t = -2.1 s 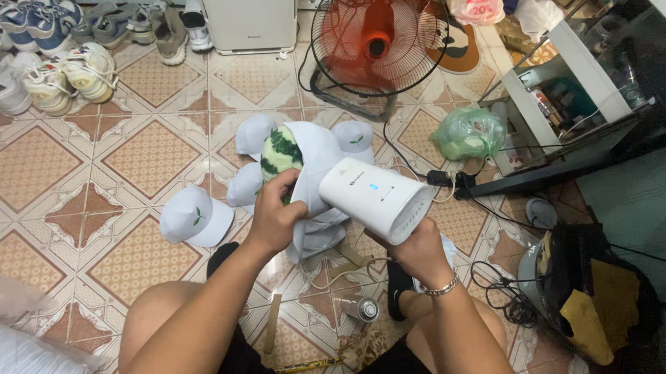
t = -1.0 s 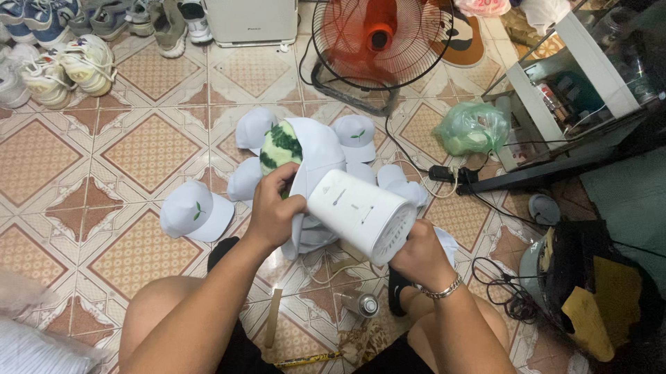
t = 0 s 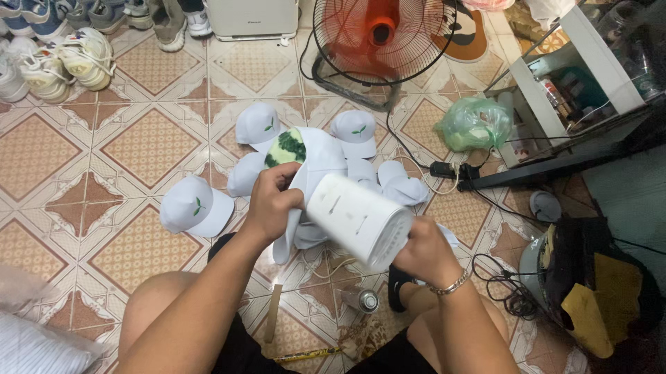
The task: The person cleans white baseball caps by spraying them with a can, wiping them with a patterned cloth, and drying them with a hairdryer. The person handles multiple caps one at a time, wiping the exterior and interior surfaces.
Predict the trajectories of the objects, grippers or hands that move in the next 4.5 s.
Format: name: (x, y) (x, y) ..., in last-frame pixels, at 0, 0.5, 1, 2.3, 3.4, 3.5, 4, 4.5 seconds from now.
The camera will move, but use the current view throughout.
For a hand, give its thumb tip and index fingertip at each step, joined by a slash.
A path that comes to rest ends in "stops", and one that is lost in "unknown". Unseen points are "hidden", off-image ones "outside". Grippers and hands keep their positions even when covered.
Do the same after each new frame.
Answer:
white handheld steamer (hairdryer-like): (361, 222) (356, 235) (400, 185) (445, 176) (400, 183) (402, 182) (398, 183) (384, 189)
white baseball cap with green sprout logo: (317, 166) (321, 172) (323, 159) (329, 150) (299, 142) (301, 143) (298, 142) (296, 138)
green watermelon-patterned cloth: (286, 150) (294, 157) (288, 145) hidden (264, 168) (266, 167) (261, 163) (258, 160)
left hand: (298, 197)/(311, 185) (304, 203)/(313, 193) (311, 207)/(320, 169) (299, 172)/(315, 184) (313, 176)/(313, 195) stops
right hand: (378, 240)/(378, 231) (381, 248)/(374, 224) (390, 216)/(394, 210) (411, 196)/(418, 178) (375, 211)/(380, 210) (378, 210)/(382, 208) (378, 213)/(381, 211) (371, 222)/(376, 213)

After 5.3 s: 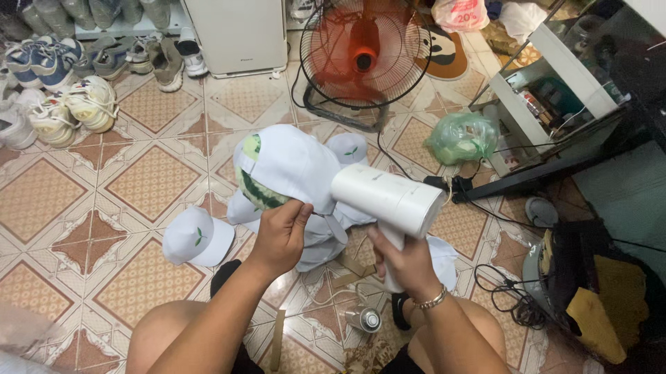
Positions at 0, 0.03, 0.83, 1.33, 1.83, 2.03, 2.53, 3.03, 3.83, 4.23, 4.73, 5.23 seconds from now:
white handheld steamer (hairdryer-like): (388, 204) (383, 206) (451, 182) (445, 190) (437, 199) (431, 192) (377, 206) (367, 214) (380, 208) (371, 218) (373, 216) (352, 233)
white baseball cap with green sprout logo: (296, 166) (296, 166) (337, 188) (347, 198) (345, 211) (341, 212) (299, 182) (303, 187) (308, 204) (306, 200) (306, 202) (301, 194)
green watermelon-patterned cloth: (259, 187) (259, 187) (294, 136) (332, 138) (338, 165) (335, 168) (277, 152) (284, 157) (296, 165) (290, 165) (287, 167) (281, 169)
left hand: (311, 207)/(303, 218) (310, 207)/(303, 219) (308, 221)/(323, 224) (290, 205)/(316, 218) (301, 211)/(319, 194) (298, 198)/(318, 197) (273, 181)/(278, 211) (281, 185)/(283, 213) (291, 190)/(294, 202) (291, 189)/(284, 208) (292, 189)/(285, 209) (287, 190)/(282, 208)
right hand: (370, 234)/(374, 235) (369, 238)/(373, 235) (415, 206)/(413, 204) (409, 215)/(409, 212) (398, 223)/(401, 214) (392, 219)/(397, 215) (370, 237)/(369, 230) (359, 241)/(362, 236) (367, 241)/(373, 229) (364, 250)/(369, 233) (363, 247)/(370, 234) (346, 265)/(350, 244)

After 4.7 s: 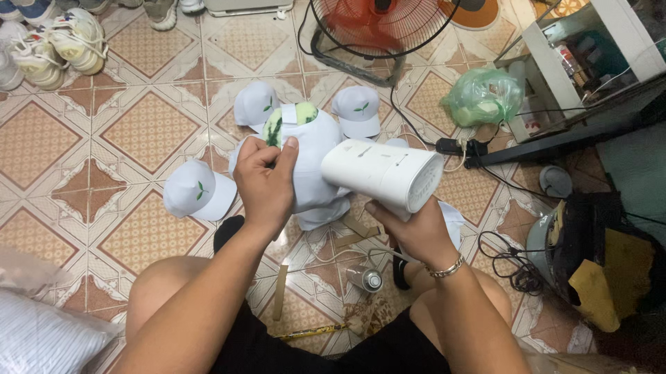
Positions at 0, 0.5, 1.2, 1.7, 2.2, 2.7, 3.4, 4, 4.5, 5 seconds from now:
white handheld steamer (hairdryer-like): (384, 179) (360, 196) (344, 211) (338, 215) (352, 204) (386, 175) (345, 215) (375, 191) (379, 189) (373, 193)
white baseball cap with green sprout logo: (311, 159) (305, 150) (302, 141) (302, 142) (303, 142) (309, 155) (306, 145) (311, 154) stops
green watermelon-patterned cloth: (290, 117) (283, 120) (274, 116) (274, 116) (276, 114) (282, 114) (281, 118) (290, 116) stops
left hand: (295, 143)/(287, 166) (289, 144)/(284, 164) (281, 141)/(281, 166) (281, 140)/(279, 164) (284, 141)/(282, 167) (289, 142)/(285, 166) (288, 144)/(285, 168) (295, 145)/(287, 169) stops
right hand: (371, 211)/(379, 198) (351, 229)/(357, 207) (350, 241)/(355, 228) (347, 246)/(357, 236) (354, 236)/(364, 222) (367, 207)/(373, 197) (351, 245)/(356, 231) (367, 223)/(371, 205) (363, 223)/(369, 195) (361, 228)/(369, 199)

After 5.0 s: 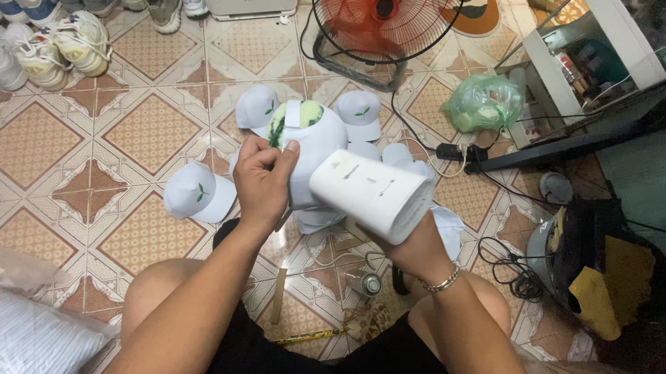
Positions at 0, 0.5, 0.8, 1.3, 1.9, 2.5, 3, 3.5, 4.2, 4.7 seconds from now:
white handheld steamer (hairdryer-like): (374, 195) (399, 180) (378, 194) (408, 176) (392, 185) (376, 200) (320, 235) (380, 188) (476, 156) (432, 157)
white baseball cap with green sprout logo: (311, 153) (318, 163) (312, 158) (320, 165) (316, 163) (315, 160) (306, 153) (313, 161) (331, 209) (329, 242)
green watermelon-patterned cloth: (296, 117) (305, 120) (300, 121) (309, 122) (306, 122) (303, 122) (280, 122) (295, 119) (337, 139) (361, 176)
left hand: (295, 147)/(285, 172) (299, 150)/(289, 175) (295, 148)/(282, 174) (303, 152)/(289, 176) (301, 152)/(288, 176) (297, 152)/(285, 178) (284, 147)/(282, 173) (292, 147)/(291, 171) (294, 154)/(308, 163) (318, 166)/(326, 180)
right hand: (362, 230)/(370, 201) (382, 215)/(388, 206) (368, 227)/(373, 209) (389, 206)/(393, 200) (377, 219)/(383, 207) (367, 234)/(370, 208) (338, 257)/(343, 233) (366, 219)/(372, 194) (428, 182)/(432, 184) (397, 211)/(406, 198)

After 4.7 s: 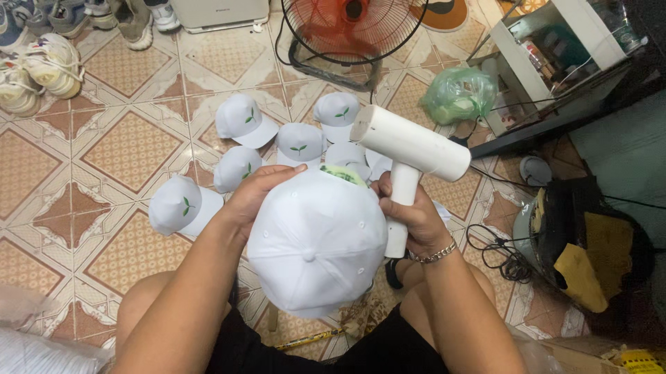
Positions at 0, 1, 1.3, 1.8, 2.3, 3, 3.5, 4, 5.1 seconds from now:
white handheld steamer (hairdryer-like): (409, 150) (464, 160) (446, 163) (415, 165) (422, 154) (397, 163) (420, 153) stops
white baseball cap with green sprout logo: (316, 242) (380, 143) (361, 135) (316, 139) (268, 114) (274, 108) (289, 114) stops
green watermelon-patterned cloth: (342, 175) (427, 132) (413, 136) (389, 145) hidden hidden hidden hidden hidden
left hand: (299, 168)/(308, 181) (342, 209)/(342, 227) (341, 185)/(349, 190) (325, 184)/(327, 178) (295, 161)/(293, 161) (297, 168)/(295, 161) (295, 169)/(292, 158) stops
right hand: (380, 206)/(388, 192) (418, 165)/(422, 166) (400, 174)/(405, 175) (371, 184)/(377, 180) (409, 178)/(395, 177) (390, 192)/(387, 182) (408, 179)/(406, 168) (405, 179)/(404, 170) (416, 172)/(402, 182)

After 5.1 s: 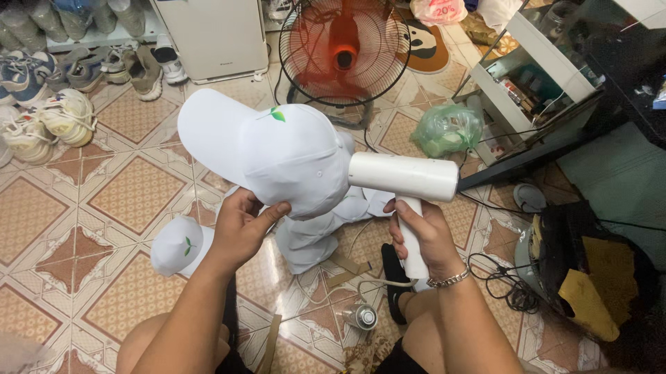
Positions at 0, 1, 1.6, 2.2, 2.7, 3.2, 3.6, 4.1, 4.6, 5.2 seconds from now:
white handheld steamer (hairdryer-like): (404, 183) (404, 182) (386, 200) (383, 195) (392, 195) (401, 196) (398, 196) (444, 175) (454, 169) (426, 178)
white baseball cap with green sprout logo: (281, 156) (281, 153) (276, 158) (272, 161) (277, 155) (301, 166) (303, 168) (312, 172) (343, 217) (324, 205)
left hand: (286, 208)/(285, 193) (290, 212)/(289, 203) (289, 208)/(286, 199) (296, 205)/(289, 206) (298, 212)/(297, 207) (302, 224)/(307, 212) (301, 227)/(306, 218) (321, 242)/(322, 224) (307, 284)/(322, 256) (252, 218)/(281, 200)
right hand: (399, 202)/(388, 212) (406, 198)/(391, 214) (381, 230)/(381, 215) (370, 226)/(371, 216) (379, 227)/(381, 217) (393, 227)/(393, 215) (389, 226)/(390, 217) (409, 189)/(398, 181) (431, 204)/(407, 185) (405, 193)/(386, 185)

